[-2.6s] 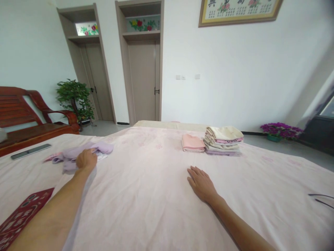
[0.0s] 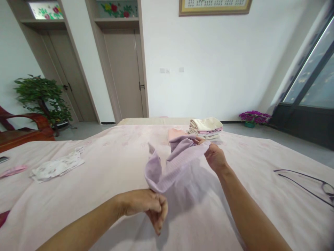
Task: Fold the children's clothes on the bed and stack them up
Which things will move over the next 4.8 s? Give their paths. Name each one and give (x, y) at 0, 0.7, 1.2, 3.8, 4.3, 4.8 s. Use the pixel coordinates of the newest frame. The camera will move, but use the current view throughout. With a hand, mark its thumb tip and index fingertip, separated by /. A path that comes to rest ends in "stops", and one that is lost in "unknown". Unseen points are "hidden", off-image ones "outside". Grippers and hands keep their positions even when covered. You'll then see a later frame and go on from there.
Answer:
lilac ribbed children's pants: (176, 162) (193, 188) (193, 189) (183, 178) (179, 176) (177, 181)
left hand: (164, 196)/(161, 204) (165, 163)/(169, 159) (182, 165)/(183, 164) unknown
right hand: (199, 148)/(193, 144) (209, 158)/(207, 156) (201, 165)/(194, 155) (215, 159)/(216, 162) (217, 172)/(220, 164) (225, 177)/(225, 170)

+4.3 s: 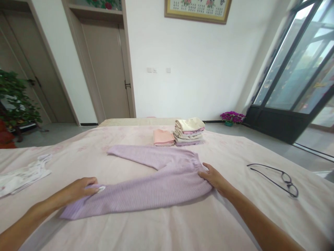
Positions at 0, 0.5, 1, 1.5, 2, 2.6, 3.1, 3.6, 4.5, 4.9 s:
lilac ribbed children's pants: (162, 178) (158, 185) stops
left hand: (98, 186)/(91, 189) (95, 186)/(93, 185) (161, 168)/(163, 160) (164, 179)/(168, 170) (134, 154)/(132, 149) (127, 157)/(127, 153) (147, 210)/(154, 188) (109, 196)/(111, 180) (100, 192)/(102, 179) (100, 192)/(102, 179)
right hand: (199, 171)/(202, 163) (206, 175)/(206, 168) (178, 159)/(180, 152) (182, 157)/(184, 152) (179, 162)/(180, 155) stops

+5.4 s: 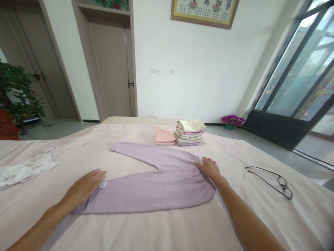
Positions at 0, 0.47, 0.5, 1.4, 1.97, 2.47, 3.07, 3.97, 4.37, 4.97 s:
lilac ribbed children's pants: (159, 180) (158, 179) (158, 179) (156, 178) (149, 186) (149, 188) (150, 166) (154, 163) stops
right hand: (197, 163)/(203, 161) (196, 163)/(198, 158) (196, 163)/(197, 158) (199, 166)/(195, 163) (205, 170)/(204, 170) (200, 170)/(199, 170) (197, 150)/(196, 149) (200, 164)/(195, 160) (202, 166)/(198, 165) (204, 169)/(199, 169)

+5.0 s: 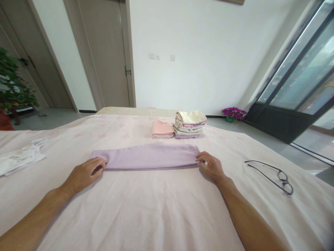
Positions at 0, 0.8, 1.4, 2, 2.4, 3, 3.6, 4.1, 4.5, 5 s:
left hand: (102, 170)/(103, 169) (112, 171)/(119, 167) unknown
right hand: (202, 163)/(197, 162) (179, 167)/(176, 168) (186, 159)/(185, 161) (186, 160)/(184, 160) (187, 158)/(185, 158) (194, 151)/(196, 144) stops

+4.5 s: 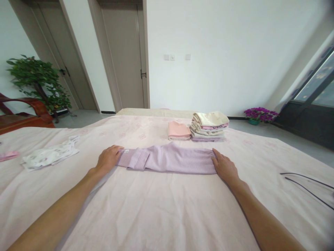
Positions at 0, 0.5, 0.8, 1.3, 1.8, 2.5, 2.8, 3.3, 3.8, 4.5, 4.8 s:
left hand: (122, 152)/(125, 151) (135, 159)/(134, 160) (114, 153)/(113, 151) (109, 154)/(109, 152) (137, 156)/(140, 150) (146, 157)/(149, 151) (172, 174)/(176, 160) (171, 140)/(167, 143) (175, 144)/(170, 147) (184, 159)/(187, 152) (178, 161)/(181, 152)
right hand: (214, 157)/(214, 150) (214, 157)/(214, 150) (214, 157)/(214, 150) (214, 157)/(214, 150) (215, 157)/(214, 150) (191, 164)/(187, 155) (191, 169)/(188, 158) (215, 155)/(216, 153) (213, 155)/(216, 149) (213, 155)/(218, 151) (216, 155)/(219, 151)

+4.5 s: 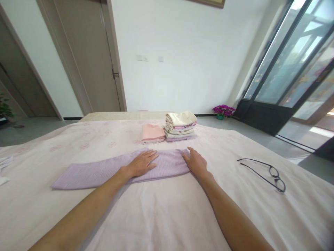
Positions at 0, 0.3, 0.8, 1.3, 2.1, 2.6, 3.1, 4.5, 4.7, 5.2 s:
left hand: (156, 163)/(159, 155) (150, 166)/(153, 156) (115, 167)/(118, 157) (67, 165)/(70, 162) (64, 165)/(62, 166) (65, 168)/(64, 165) (95, 175)/(99, 163) (124, 197)/(134, 178) (124, 193)/(133, 177) (127, 168)/(130, 166)
right hand: (184, 154)/(189, 148) (187, 153)/(189, 148) (169, 167)/(167, 156) (169, 166)/(168, 156) (169, 166)/(168, 156) (169, 166)/(168, 156) (171, 164)/(170, 155) (167, 172)/(164, 162) (170, 173)/(166, 167) (171, 152)/(171, 153)

